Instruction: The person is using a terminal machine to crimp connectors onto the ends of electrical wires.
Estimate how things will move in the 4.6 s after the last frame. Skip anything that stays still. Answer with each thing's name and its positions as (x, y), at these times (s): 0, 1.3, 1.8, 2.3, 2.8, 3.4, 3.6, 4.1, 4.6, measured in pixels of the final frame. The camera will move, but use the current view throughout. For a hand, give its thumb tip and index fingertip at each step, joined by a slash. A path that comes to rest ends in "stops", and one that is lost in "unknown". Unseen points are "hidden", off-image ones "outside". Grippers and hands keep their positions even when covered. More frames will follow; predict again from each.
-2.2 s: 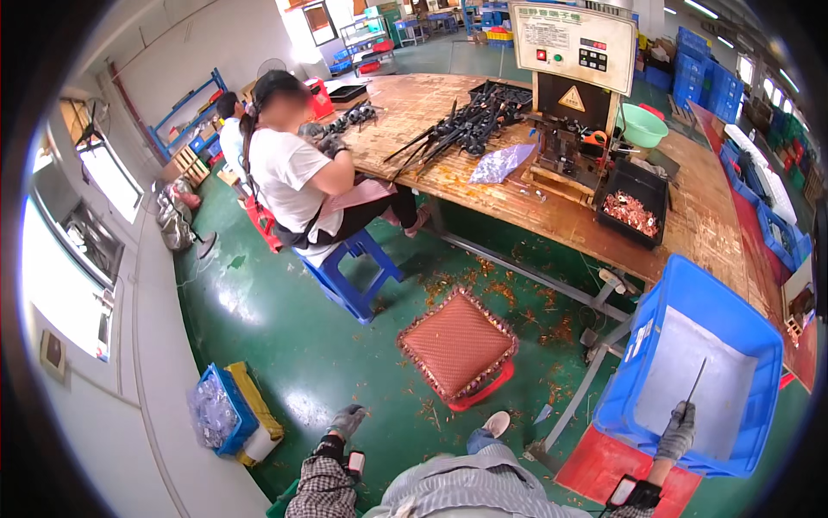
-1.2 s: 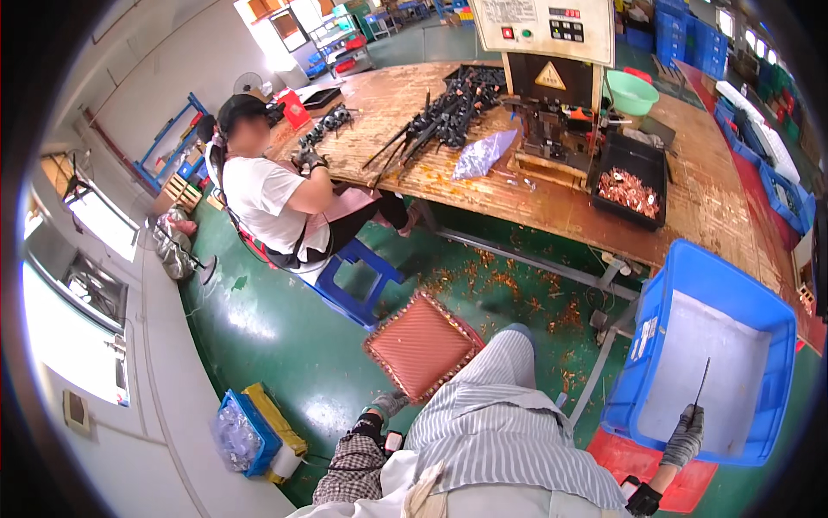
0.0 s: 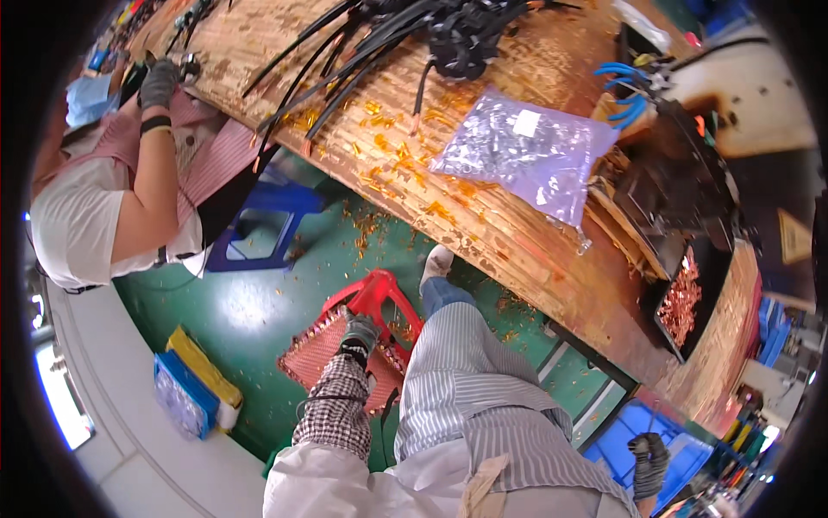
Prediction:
metal hex key: (651, 425) (613, 369) (614, 325) (563, 324) (557, 354) (595, 329) (594, 318) (589, 327) (572, 330)
left hand: (373, 338)/(375, 328) (380, 310)/(381, 307) (383, 259)/(387, 255) (458, 295)/(471, 269) (534, 353)/(543, 339) unknown
right hand: (639, 441)/(638, 444) (610, 389)/(606, 392) (603, 348)/(603, 347) (568, 348)/(575, 341) (573, 375)/(567, 366) (604, 361)/(592, 362) (603, 350)/(590, 351) (598, 356)/(582, 358) (578, 338)/(576, 317)

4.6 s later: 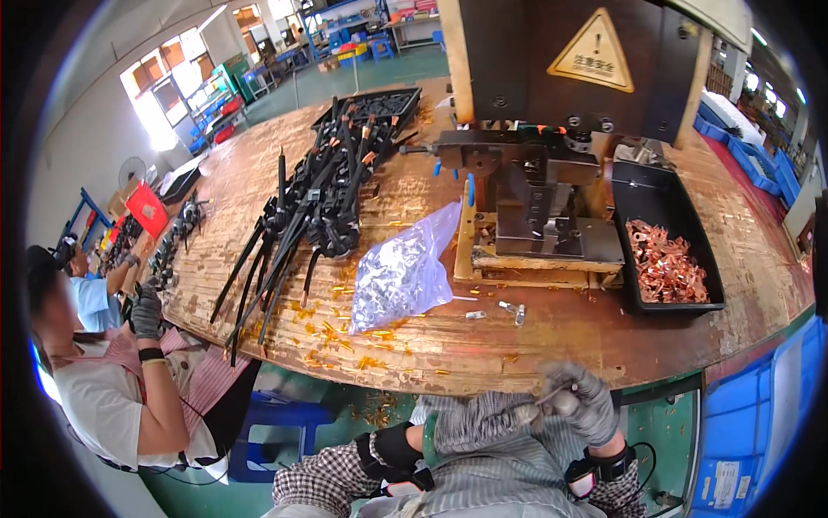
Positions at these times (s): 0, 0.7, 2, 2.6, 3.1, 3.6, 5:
metal hex key: (549, 395) (568, 381) (576, 328) (551, 297) (577, 295) (563, 293) (516, 299)
plastic bag of silver terminals: (402, 272) (392, 256) (422, 210) stops
left hand: (529, 412)/(541, 395) (373, 226)/(365, 221) (565, 345)/(564, 333) (546, 304)/(549, 317) (577, 288)/(586, 299) (563, 297)/(572, 312) (512, 285)/(521, 292)
right hand: (555, 397)/(546, 381) (588, 347)/(578, 368) (586, 310)/(568, 328) (562, 297)/(567, 265) (572, 283)/(575, 253) (569, 274)/(574, 255) (561, 319)/(556, 312)

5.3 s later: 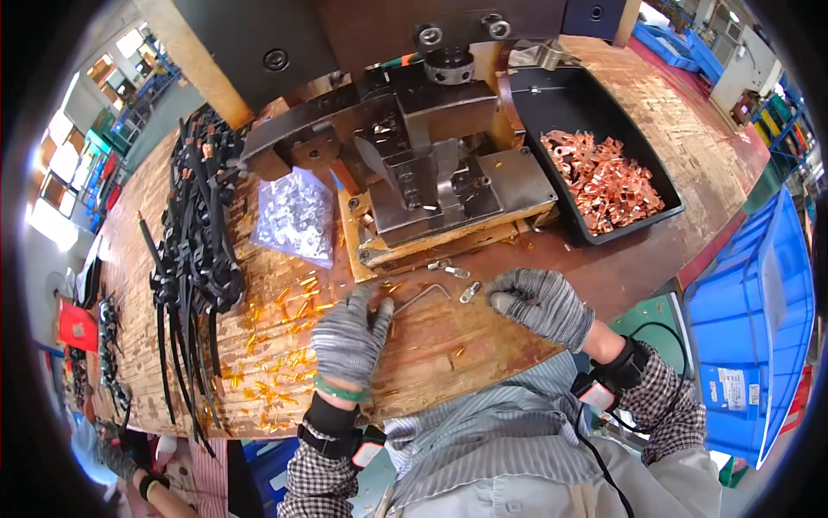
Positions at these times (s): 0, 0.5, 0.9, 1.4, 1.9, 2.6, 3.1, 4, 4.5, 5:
metal hex key: (418, 297) (430, 299) (507, 331) (526, 250) (512, 242) (528, 253) (527, 244) hidden hidden hidden
black cable assembly with copper ends: (220, 285) (220, 285) (220, 285) (220, 285) (220, 285) (220, 285) (220, 285) (218, 293) (213, 300) (212, 297)
left hand: (392, 304)/(378, 293) (417, 325)/(407, 316) (506, 320)/(519, 318) (513, 252)/(538, 247) (505, 240)/(529, 238) (516, 256)/(539, 267) (379, 286)/(366, 264) (213, 285)/(199, 277) (208, 295)/(205, 291) (234, 215)/(209, 197)
right hand: (497, 305)/(492, 296) (507, 328)/(501, 318) (528, 268)/(515, 258) (483, 210)/(478, 204) (480, 203)/(476, 198) (493, 210)/(505, 203) (501, 200)/(505, 225) (508, 213)/(514, 207) (520, 201)/(517, 215) (517, 203)/(508, 211)

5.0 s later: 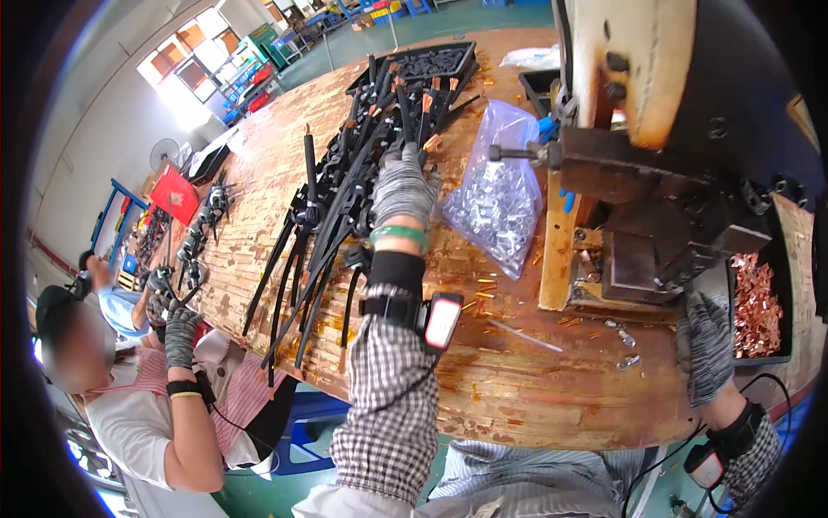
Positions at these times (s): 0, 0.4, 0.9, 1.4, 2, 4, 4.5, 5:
black cable assembly with copper ends: (373, 243) (385, 257) (369, 286) (385, 301) (396, 302) (371, 318) (366, 317) (376, 318)
left hand: (431, 177)/(410, 147) (374, 169)/(377, 163) (332, 180)/(346, 172) (370, 190)/(377, 177) (394, 200)/(397, 188) (320, 222)/(345, 219) (318, 253)/(350, 232) (330, 235)/(358, 197)
right hand: (694, 297)/(683, 300) (694, 295)/(686, 296) (695, 292)/(684, 302) (695, 292)/(685, 304) (693, 292)/(683, 301) (306, 208)/(325, 214) (299, 254)/(317, 248) (338, 271)/(328, 240)

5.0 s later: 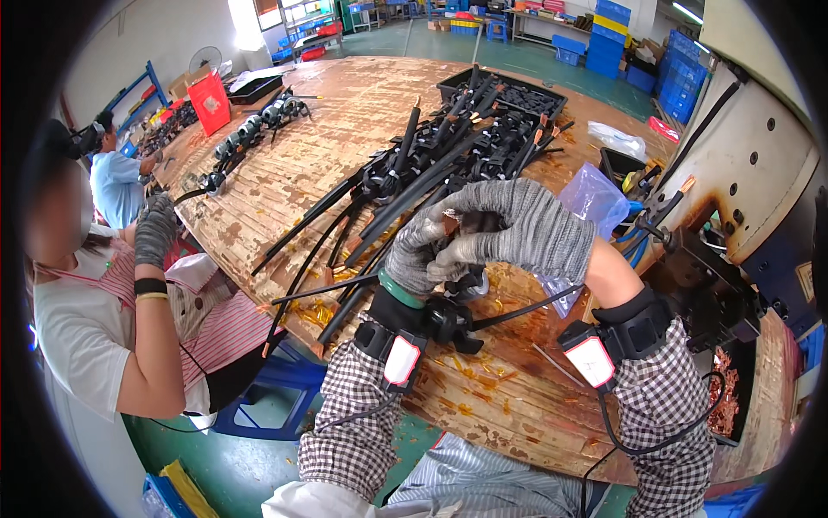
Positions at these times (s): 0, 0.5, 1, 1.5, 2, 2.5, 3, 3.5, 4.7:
metal hex key: hidden hidden hidden hidden hidden hidden hidden (699, 384) (678, 393)
black cable assembly with copper ends: (453, 311) (458, 309) (460, 309) (464, 311) (470, 314) (470, 322) (475, 315) (456, 291) (445, 286)
left hand: (437, 211)/(463, 187) (446, 217)/(480, 223) (466, 200)/(490, 202) (482, 203)/(494, 212) (498, 210)/(492, 217) (505, 239)/(501, 219) (480, 203)/(479, 210) (467, 158)/(465, 163) (399, 299)/(429, 267)
right hand: (460, 251)/(449, 215) (467, 201)/(461, 209) (487, 179)/(480, 192) (495, 195)/(489, 191) (501, 196)/(493, 197) (517, 212)/(508, 209) (542, 274)/(541, 254) (679, 430)/(686, 417) (684, 367)/(678, 371)

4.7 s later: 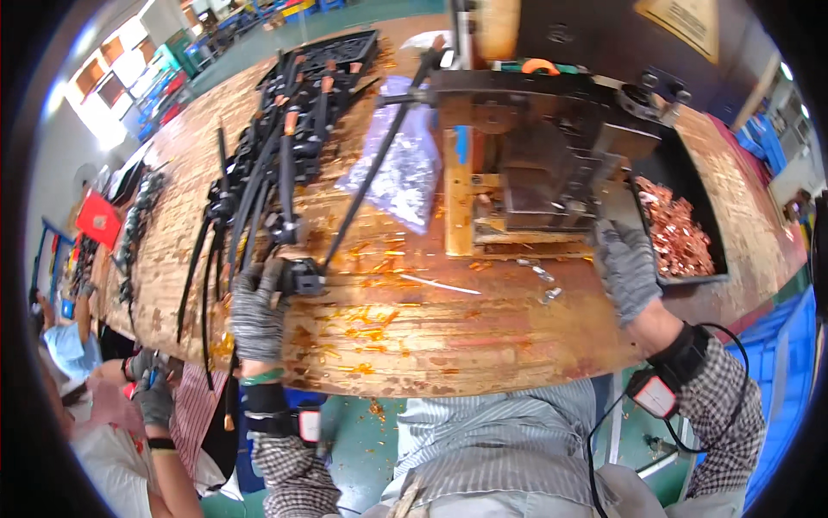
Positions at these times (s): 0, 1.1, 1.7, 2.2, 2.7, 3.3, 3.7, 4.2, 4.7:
metal hex key: (603, 253) (573, 213) (572, 223) (585, 251) (575, 256) (578, 221) (586, 215) (581, 221) (598, 254)
black cable assembly with copper ends: (296, 268) (294, 227) stops
left hand: (277, 299)/(276, 260) (558, 286)/(559, 259) (531, 292)/(534, 282) (493, 268)/(491, 258) (495, 273)/(494, 265) (528, 289)/(526, 279) (536, 297)/(534, 281) (527, 293)/(527, 278) (516, 285)/(517, 278)
right hand: (596, 222)/(591, 229) (570, 214)/(571, 226) (573, 243)/(577, 233) (584, 215)/(578, 231) (573, 221)/(572, 241) (581, 218)/(584, 215) (585, 217)/(585, 206) (584, 233)/(593, 207) (593, 232)/(596, 212)

